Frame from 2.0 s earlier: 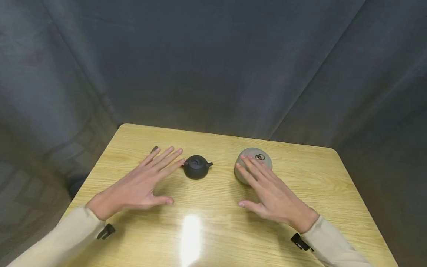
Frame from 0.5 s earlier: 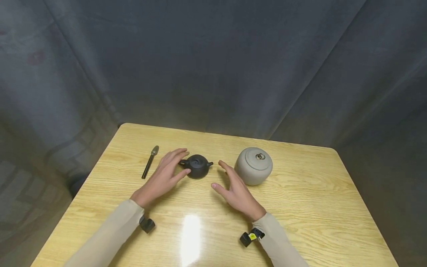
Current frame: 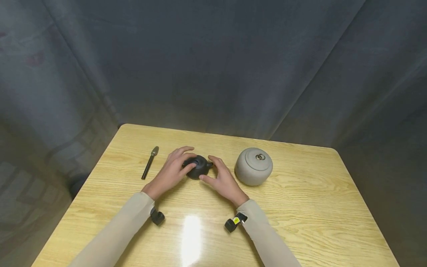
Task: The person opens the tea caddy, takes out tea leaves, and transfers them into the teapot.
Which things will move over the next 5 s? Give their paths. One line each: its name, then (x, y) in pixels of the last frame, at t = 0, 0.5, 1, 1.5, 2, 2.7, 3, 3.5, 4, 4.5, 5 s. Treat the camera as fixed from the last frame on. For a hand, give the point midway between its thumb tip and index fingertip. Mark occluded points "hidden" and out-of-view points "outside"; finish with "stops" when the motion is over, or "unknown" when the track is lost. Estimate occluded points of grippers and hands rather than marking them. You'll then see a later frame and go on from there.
black teapot lid: (197, 162) (197, 162) (198, 161) (198, 161) (190, 160) (177, 178) (175, 183) stops
left hand: (198, 162) (199, 161) (199, 162) (198, 160) (190, 161) (177, 180) (176, 185) (178, 184) (179, 179) (182, 177) (191, 173)
right hand: (206, 166) (201, 166) (200, 165) (200, 166) (200, 166) (200, 166) (200, 166) (201, 165) (202, 163) (210, 165) (227, 168)

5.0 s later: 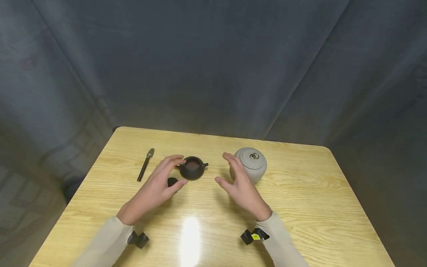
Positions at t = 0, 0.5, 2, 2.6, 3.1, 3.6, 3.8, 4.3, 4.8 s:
left hand: (187, 173) (213, 176) (250, 161) stops
right hand: (222, 167) (244, 164) (258, 156) (256, 157) (257, 157) (258, 159) (258, 162) (257, 162) (257, 156)

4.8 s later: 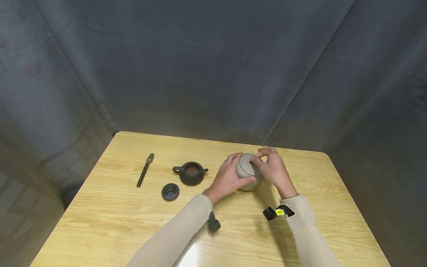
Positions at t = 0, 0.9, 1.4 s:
grey tea caddy lid with ring pull: (251, 164) (252, 163) (270, 157)
right hand: (257, 161) (260, 159) (279, 154)

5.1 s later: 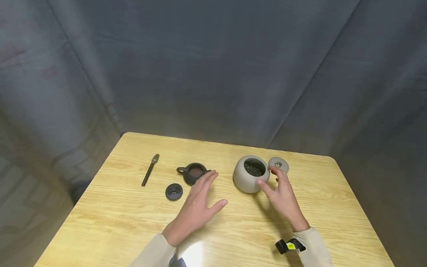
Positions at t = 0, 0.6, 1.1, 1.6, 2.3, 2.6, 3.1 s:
dark-handled tea scoop: (150, 170) (150, 170) (150, 170) (150, 169) (146, 166) (151, 157) (180, 164)
left hand: (224, 188) (180, 183) (152, 170) (148, 175) (140, 176) (143, 162) (169, 165)

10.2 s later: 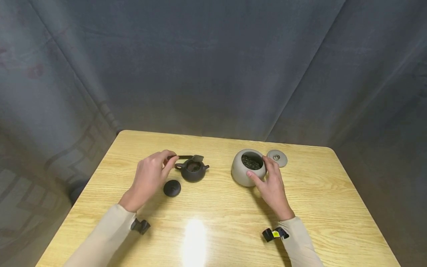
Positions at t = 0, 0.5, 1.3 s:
dark-handled tea scoop: (183, 157) (212, 150) hidden
left hand: (178, 159) (206, 151) unknown

